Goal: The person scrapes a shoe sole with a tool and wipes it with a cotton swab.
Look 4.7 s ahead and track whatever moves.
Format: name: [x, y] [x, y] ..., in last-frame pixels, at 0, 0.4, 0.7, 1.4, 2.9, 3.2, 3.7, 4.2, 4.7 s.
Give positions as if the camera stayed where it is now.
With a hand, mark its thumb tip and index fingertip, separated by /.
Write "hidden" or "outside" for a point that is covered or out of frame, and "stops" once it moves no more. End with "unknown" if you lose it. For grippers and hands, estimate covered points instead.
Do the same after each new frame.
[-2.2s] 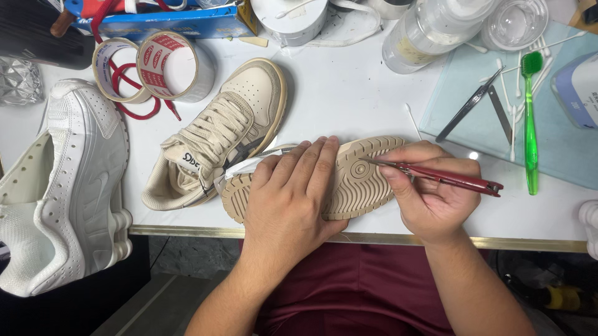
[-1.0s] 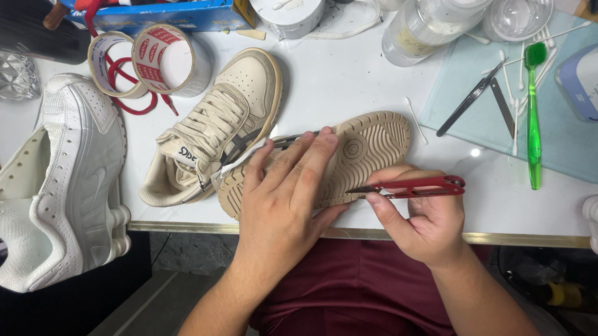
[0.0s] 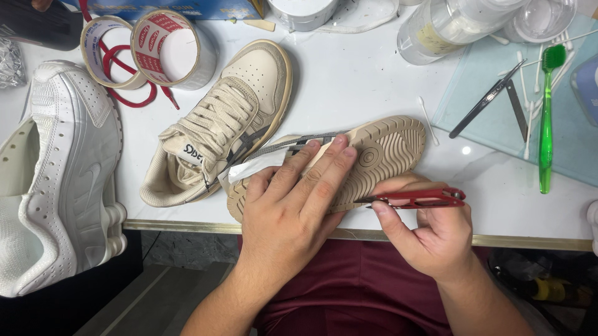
beige ASICS sneaker: [329, 170] [331, 170] [332, 169] [335, 164] [330, 149] stops
red thread snips: [411, 199] [400, 204] [434, 203] [414, 224] [430, 181] [412, 212] [422, 178] [420, 186] [439, 185]
left hand: [347, 206]/[347, 149] [345, 206]/[352, 158] [348, 202]/[350, 154] [350, 193]/[341, 144] [321, 188]/[311, 142] [322, 191]/[312, 143] [323, 191]/[313, 144] [328, 190]/[318, 143] [311, 175]/[306, 135]
right hand: [379, 207]/[391, 196] [375, 209]/[385, 197] [398, 209]/[418, 197] [381, 208]/[404, 206] [382, 175]/[388, 166] [368, 180]/[377, 178] [376, 177]/[378, 170] [378, 177]/[381, 169] [390, 181]/[399, 173]

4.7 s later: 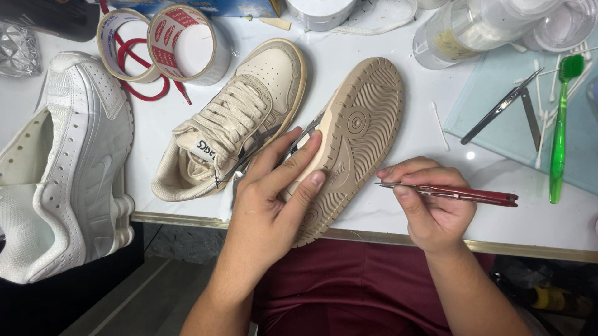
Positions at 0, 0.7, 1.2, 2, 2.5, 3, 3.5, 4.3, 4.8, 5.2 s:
beige ASICS sneaker: [340, 149] [335, 164] [323, 175] [323, 175] [323, 175] [323, 175] [267, 158] [237, 160] stops
beige ASICS sneaker: [232, 121] [232, 121] [232, 121] [176, 140] [410, 216] [416, 223] [414, 218] [390, 194] [382, 180] [377, 170]
red thread snips: [448, 192] [493, 207] [494, 194] [483, 193] outside [555, 211] [551, 206] [504, 189] [495, 176] [437, 249]
left hand: [322, 177]/[318, 137] [318, 209]/[306, 149] [345, 267]/[354, 253] [130, 283]/[113, 266] [310, 226]/[345, 219] [329, 273]/[334, 243] [249, 211]/[230, 198] [380, 302]/[336, 183] [379, 273]/[329, 204] [366, 244]/[315, 195]
right hand: [399, 186]/[408, 179] [465, 191]/[462, 187] [479, 184]/[450, 189] [465, 179]/[443, 182] [529, 250]/[529, 187] [485, 207]/[506, 225] [476, 193]/[501, 211] [451, 164]/[462, 182] [481, 166]/[456, 139] [402, 240]/[404, 221]

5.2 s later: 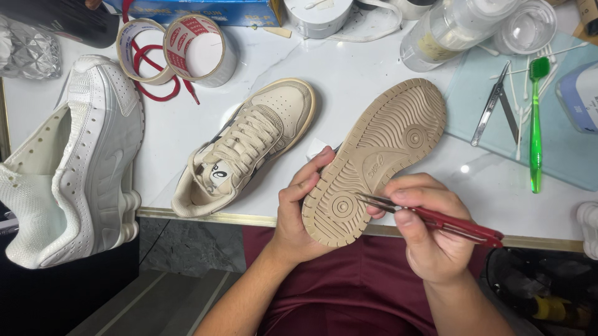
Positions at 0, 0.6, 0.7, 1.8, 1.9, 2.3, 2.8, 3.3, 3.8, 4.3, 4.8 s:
red thread snips: [432, 218] [408, 244] [409, 239] [422, 212] [426, 219] [420, 217] [410, 216] [408, 205] [397, 251] [445, 219] [412, 224]
left hand: [366, 229]/[319, 177] [366, 231]/[322, 181] [366, 230]/[322, 181] [365, 233]/[324, 180] [364, 234]/[324, 181] [364, 233]/[324, 180] [365, 234]/[323, 180] [364, 232]/[324, 179] [367, 228]/[325, 180] [364, 231]/[319, 180] [365, 237]/[327, 188]
right hand: [400, 213]/[400, 196] [365, 225]/[370, 211] [365, 222]/[371, 212] [394, 223]/[405, 205] [394, 219]/[405, 202] [386, 224]/[402, 210] [376, 221]/[396, 209] [377, 215]/[401, 197] [352, 228]/[367, 230] [409, 207]/[448, 198] [381, 222]/[406, 206]

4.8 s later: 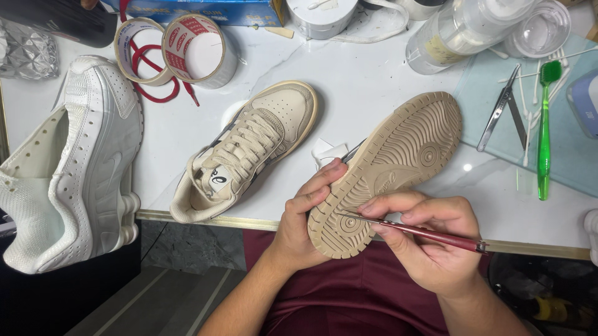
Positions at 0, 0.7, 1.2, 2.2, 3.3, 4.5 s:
beige ASICS sneaker: [383, 173] [389, 147] [366, 196] [341, 184] stops
red thread snips: [416, 231] [495, 176] [510, 178] [461, 204] [452, 214] [438, 199]
left hand: [367, 240]/[329, 192] [351, 211]/[385, 217] [328, 246]/[304, 181] [334, 224]/[311, 159] [336, 215]/[298, 166] [337, 216]/[309, 178]
right hand: [383, 227]/[410, 212] [476, 205]/[487, 177] [473, 184]/[499, 167] [419, 202]/[450, 194] [415, 208]/[435, 197] [419, 204]/[416, 192]

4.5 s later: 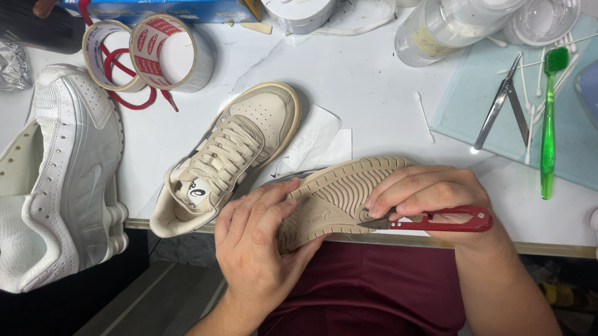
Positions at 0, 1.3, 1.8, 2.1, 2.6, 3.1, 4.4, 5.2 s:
beige ASICS sneaker: [327, 203] [327, 200] [329, 200] [329, 197] [331, 196] [332, 203] [349, 180] [346, 179]
red thread snips: [428, 220] [420, 190] [408, 223] [402, 249] [469, 197] [490, 163] [460, 162] [460, 162]
left hand: [325, 234]/[289, 201] [327, 233]/[286, 185] [330, 235]/[288, 187] [330, 233]/[284, 183] [333, 233]/[296, 179] [319, 238]/[288, 211] [337, 227]/[303, 176] [338, 228]/[302, 175]
right hand: [407, 226]/[404, 212] [387, 212]/[390, 200] [376, 219]/[393, 212] [366, 238]/[387, 226] [427, 210]/[446, 198] [464, 173]/[477, 170] outside outside

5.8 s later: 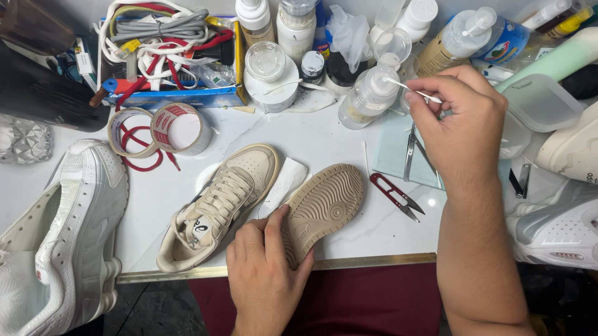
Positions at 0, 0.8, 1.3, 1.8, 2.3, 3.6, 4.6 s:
white cotton swab: [412, 91] [307, 227] [300, 220] [300, 220] [298, 222] [403, 97] [302, 226]
left hand: [312, 254]/[280, 208] [307, 251]/[265, 215] stops
right hand: [412, 95]/[412, 86] [315, 229]/[308, 224] [315, 222]/[299, 218] [314, 221]/[300, 217] [310, 222]/[297, 217] [406, 106]/[397, 99] [314, 231]/[305, 221]

